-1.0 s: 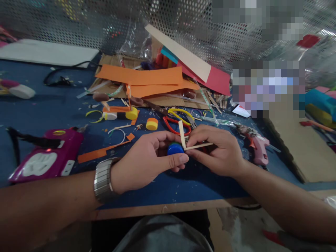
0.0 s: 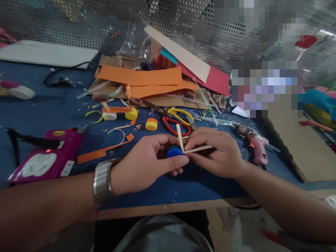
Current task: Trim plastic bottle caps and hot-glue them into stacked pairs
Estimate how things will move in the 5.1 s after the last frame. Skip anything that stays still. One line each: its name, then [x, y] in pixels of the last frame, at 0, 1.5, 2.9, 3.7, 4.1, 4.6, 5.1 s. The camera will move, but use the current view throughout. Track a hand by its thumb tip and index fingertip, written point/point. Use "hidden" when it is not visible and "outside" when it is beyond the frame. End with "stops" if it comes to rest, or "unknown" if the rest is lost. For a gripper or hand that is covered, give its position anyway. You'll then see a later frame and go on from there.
blue and green stacked bottle caps: [174, 152] [173, 154] [165, 145] [164, 144] [166, 146] [165, 144] [164, 142]
L-shaped wooden stick piece: [186, 148] [185, 151] [178, 141] [177, 139] [180, 141] [176, 138] [175, 137]
pink hot glue gun: [257, 144] [257, 144] [257, 144] [273, 126] [259, 116] [208, 99] [218, 107]
left hand: [202, 172]/[188, 149] [204, 173]/[187, 159] [186, 153]/[179, 148] [187, 149]/[181, 145] [183, 150]/[179, 147] [179, 146]/[176, 146] [179, 142]/[175, 143]
right hand: [183, 154]/[186, 153] [182, 157]/[185, 156] [234, 133]/[239, 133] [279, 141]/[277, 135] [242, 122]/[238, 119] [213, 120]/[205, 119] [221, 120]/[211, 136]

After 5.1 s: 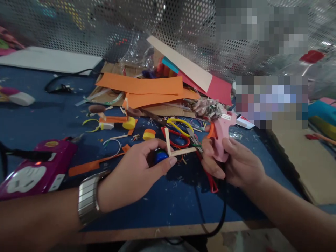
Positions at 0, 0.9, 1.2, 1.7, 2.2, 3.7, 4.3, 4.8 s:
blue and green stacked bottle caps: [161, 156] [169, 148] [170, 148] [170, 148] [172, 151] stops
L-shaped wooden stick piece: [174, 151] [178, 144] stops
pink hot glue gun: [219, 122] [234, 153] [231, 158] [228, 159] [227, 158] [228, 158] stops
left hand: [177, 157]/[173, 157] [177, 158]/[177, 143] [175, 157]/[175, 144] [171, 154]/[175, 142] [173, 156]/[175, 142] stops
right hand: [223, 138]/[212, 153] [233, 168]/[222, 170] [224, 174]/[206, 165] [205, 178]/[197, 161] [203, 171]/[197, 155] [206, 172]/[197, 158] [205, 170]/[200, 158] [207, 170]/[200, 157]

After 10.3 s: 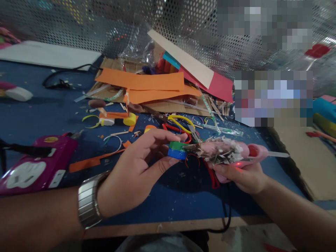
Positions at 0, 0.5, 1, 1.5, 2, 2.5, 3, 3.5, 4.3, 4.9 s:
blue and green stacked bottle caps: [177, 150] [171, 139] [168, 136] [170, 138] [170, 140] [157, 133] [164, 141] [169, 144] [173, 146] [175, 151]
L-shaped wooden stick piece: hidden [180, 139] [177, 145] [177, 146] [175, 151] [177, 140] [196, 135] [201, 143] [196, 143] [192, 147]
pink hot glue gun: [232, 153] [234, 147] [255, 141] [267, 161] [260, 158] [267, 163] stops
left hand: [178, 155]/[180, 143] [174, 145]/[169, 134] [172, 144]/[164, 131] [174, 147]/[166, 134] [176, 149]/[167, 136] [160, 135]/[156, 128] [168, 141]/[164, 136] [174, 144]/[169, 140] [180, 147]/[175, 144] [187, 151]/[178, 150]
right hand: [207, 166]/[202, 151] [214, 160]/[209, 152] [255, 137]/[245, 137] [264, 161]/[256, 156] [262, 154]/[267, 160] [179, 138]/[180, 135] [187, 132]/[189, 134] [198, 144]/[201, 131] [196, 155]/[201, 143] [193, 153]/[193, 155]

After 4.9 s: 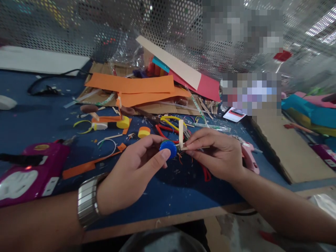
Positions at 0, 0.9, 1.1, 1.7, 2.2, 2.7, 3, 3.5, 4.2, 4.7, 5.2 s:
left hand: [178, 148]/[172, 148] [173, 146]/[169, 143] [174, 145]/[170, 144] [174, 149]/[169, 147] [174, 149]/[169, 146] [173, 149]/[169, 146] [172, 148]/[169, 146] [170, 145]/[169, 145] [169, 142]/[167, 147] [176, 146]/[167, 148] [176, 146]/[169, 147]
right hand: [185, 150]/[184, 152] [184, 150]/[189, 152] [185, 146]/[187, 144] [183, 149]/[189, 148] [185, 150]/[183, 148] [187, 148]/[181, 145] [185, 150]/[179, 145] [186, 146]/[179, 141] [185, 150]/[175, 148] stops

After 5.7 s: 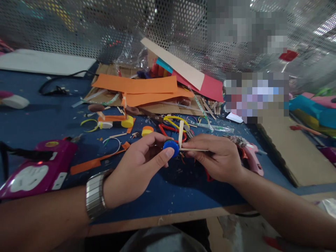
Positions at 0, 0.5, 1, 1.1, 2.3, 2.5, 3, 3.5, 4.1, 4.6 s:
left hand: [178, 147]/[174, 145] [180, 148]/[174, 145] [180, 150]/[175, 146] [181, 150]/[175, 146] [182, 150]/[174, 146] [183, 150]/[175, 146] [184, 151]/[175, 147] [184, 149]/[175, 146] [184, 150]/[175, 146] [182, 146]/[174, 146]

